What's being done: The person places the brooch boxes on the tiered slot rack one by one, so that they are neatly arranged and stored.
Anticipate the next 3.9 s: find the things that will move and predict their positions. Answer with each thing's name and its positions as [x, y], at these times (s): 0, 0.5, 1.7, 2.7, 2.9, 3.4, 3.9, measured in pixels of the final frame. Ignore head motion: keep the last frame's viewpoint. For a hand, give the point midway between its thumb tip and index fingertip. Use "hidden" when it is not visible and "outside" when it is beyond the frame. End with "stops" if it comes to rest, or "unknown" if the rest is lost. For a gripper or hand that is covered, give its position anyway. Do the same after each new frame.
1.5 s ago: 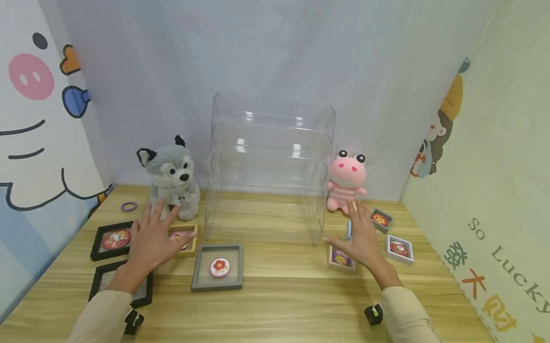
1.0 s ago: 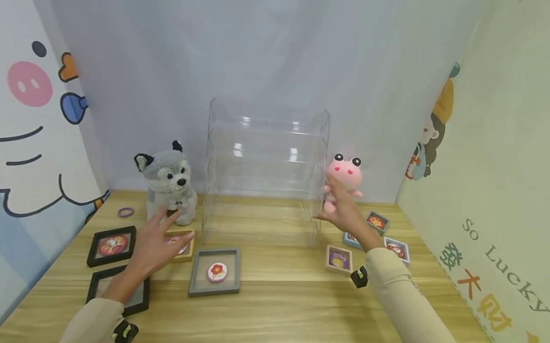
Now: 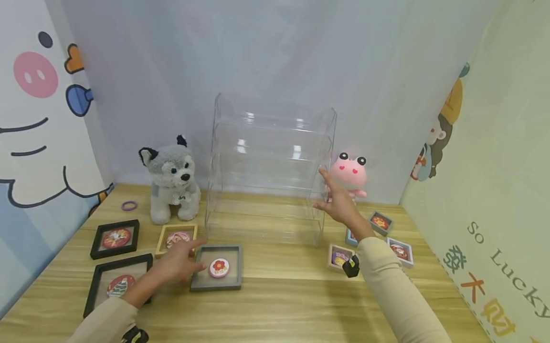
gray brooch box with red flower badge: [218, 268] [218, 268] [223, 281] [240, 213] [245, 196] [257, 159] [275, 131]
left hand: [208, 247] [208, 250] [208, 262] [226, 195] [231, 180] [242, 143] [261, 119]

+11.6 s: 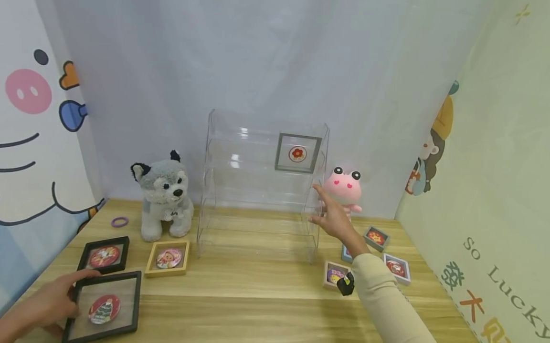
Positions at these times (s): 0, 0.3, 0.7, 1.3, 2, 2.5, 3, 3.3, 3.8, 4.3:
black brooch box with Christmas tree badge: [104, 308] [112, 296] [141, 262] [192, 200] [237, 153] [244, 135] [245, 132] [245, 136] [244, 146] [245, 147]
left hand: [95, 289] [106, 273] [137, 237] [183, 182] [225, 139] [233, 124] [235, 120] [235, 125] [235, 130] [234, 133]

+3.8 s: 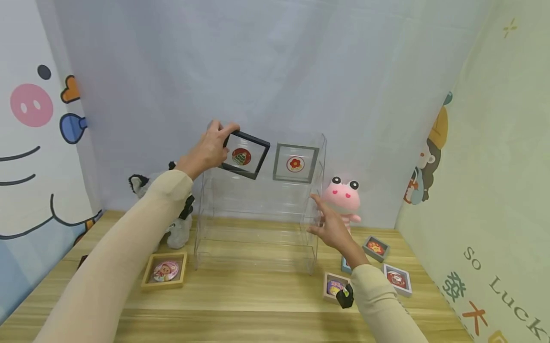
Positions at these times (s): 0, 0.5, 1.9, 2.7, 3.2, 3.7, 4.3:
left hand: [233, 140] [232, 143] [225, 141] [202, 143] [176, 191] [166, 245] [163, 255]

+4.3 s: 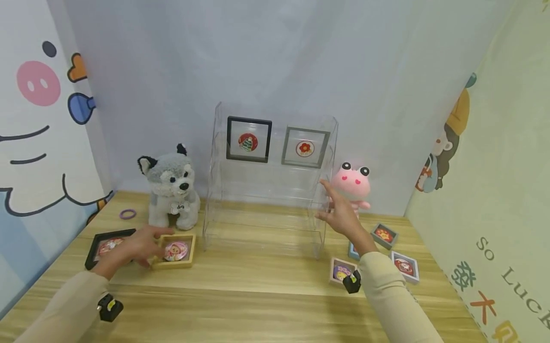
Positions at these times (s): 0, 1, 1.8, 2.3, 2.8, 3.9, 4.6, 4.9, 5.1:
yellow brooch box with pink badge: [175, 251] [173, 252] [174, 248] [194, 228] [226, 203] [281, 168] [295, 174] [297, 178] [299, 179]
left hand: [173, 238] [169, 238] [171, 233] [193, 214] [220, 191] [274, 160] [287, 167] [290, 170] [291, 172]

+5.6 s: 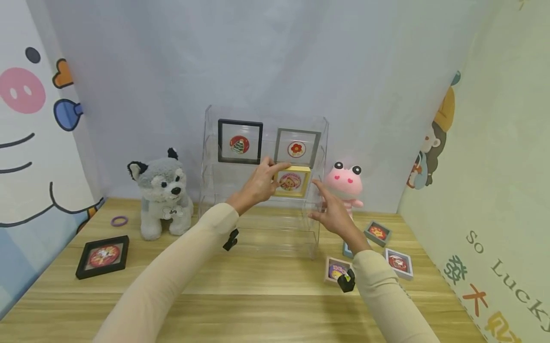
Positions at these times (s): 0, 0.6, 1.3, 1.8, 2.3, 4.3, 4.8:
left hand: [282, 174] [270, 172] [208, 172] [145, 176] [110, 203] unknown

